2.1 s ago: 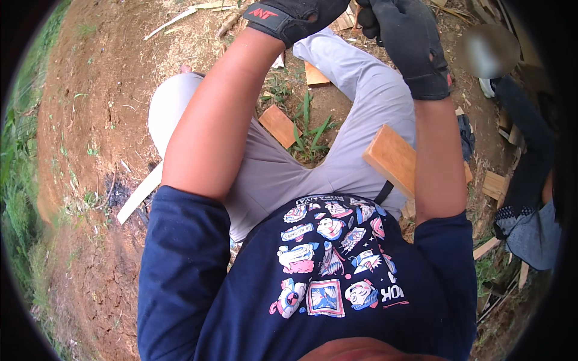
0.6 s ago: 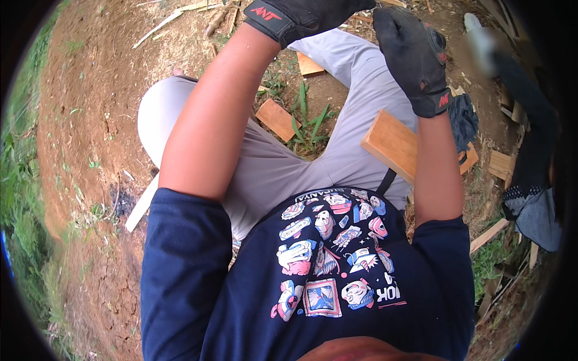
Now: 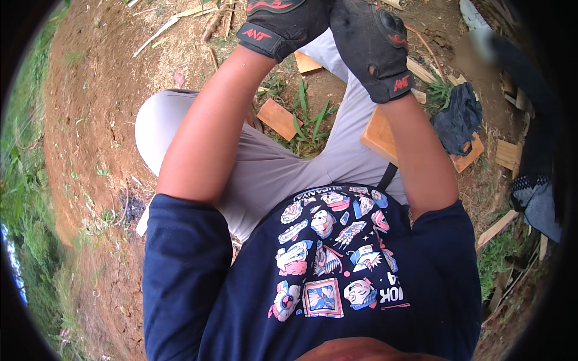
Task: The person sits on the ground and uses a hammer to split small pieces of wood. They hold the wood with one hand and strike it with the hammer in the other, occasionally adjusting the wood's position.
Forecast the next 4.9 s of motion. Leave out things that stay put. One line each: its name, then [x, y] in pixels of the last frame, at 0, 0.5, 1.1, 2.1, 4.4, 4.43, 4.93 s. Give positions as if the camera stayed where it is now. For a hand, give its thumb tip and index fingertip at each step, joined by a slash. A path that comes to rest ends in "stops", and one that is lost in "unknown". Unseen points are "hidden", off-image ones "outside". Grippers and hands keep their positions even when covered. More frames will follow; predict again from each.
left hand: outside [338, 9]/[333, 5] [341, 16]/[341, 14] [350, 15]/[344, 18] outside outside outside
right hand: [339, 15]/[348, 22] [353, 21]/[358, 26] [360, 29]/[361, 33] [373, 28]/[372, 36] [430, 38]/[430, 37] [404, 25]/[404, 25] [296, 70]/[301, 70]

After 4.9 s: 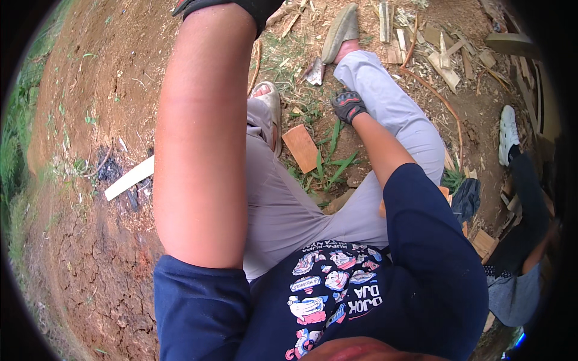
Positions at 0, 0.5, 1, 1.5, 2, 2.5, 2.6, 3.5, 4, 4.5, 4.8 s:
rectangular orange-brown wooden block: [443, 194] [443, 194] [443, 194] [443, 194] [443, 194] [443, 194] [443, 194] [443, 194] [427, 216] [427, 204] [436, 189]
small thin wood strip: hidden hidden hidden hidden outside [383, 12] [385, 20] [537, 216] hidden hidden hidden
left hand: outside outside outside outside outside outside [391, 6]/[363, 6] [470, 98]/[452, 97] [401, 215]/[435, 164] [416, 212]/[423, 169] [430, 191]/[429, 156]
right hand: [336, 103]/[339, 104] [338, 101]/[340, 101] [335, 105]/[338, 106] [350, 73]/[351, 74] [491, 158]/[490, 157] [465, 218]/[464, 219] [465, 215]/[465, 216] [526, 225]/[536, 217] [443, 229]/[450, 221] [383, 281]/[387, 281] [408, 272]/[410, 270]

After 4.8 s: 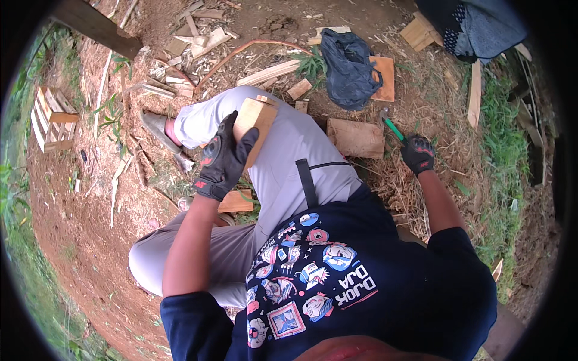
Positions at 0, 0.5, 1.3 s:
rectangular orange-brown wooden block: [254, 128] [255, 131] [246, 145]
left hand: [258, 133]/[237, 117] [260, 136]/[241, 126] [249, 150]/[230, 135]
right hand: [408, 146]/[410, 142] [389, 121]/[394, 109] [256, 109]/[254, 102]

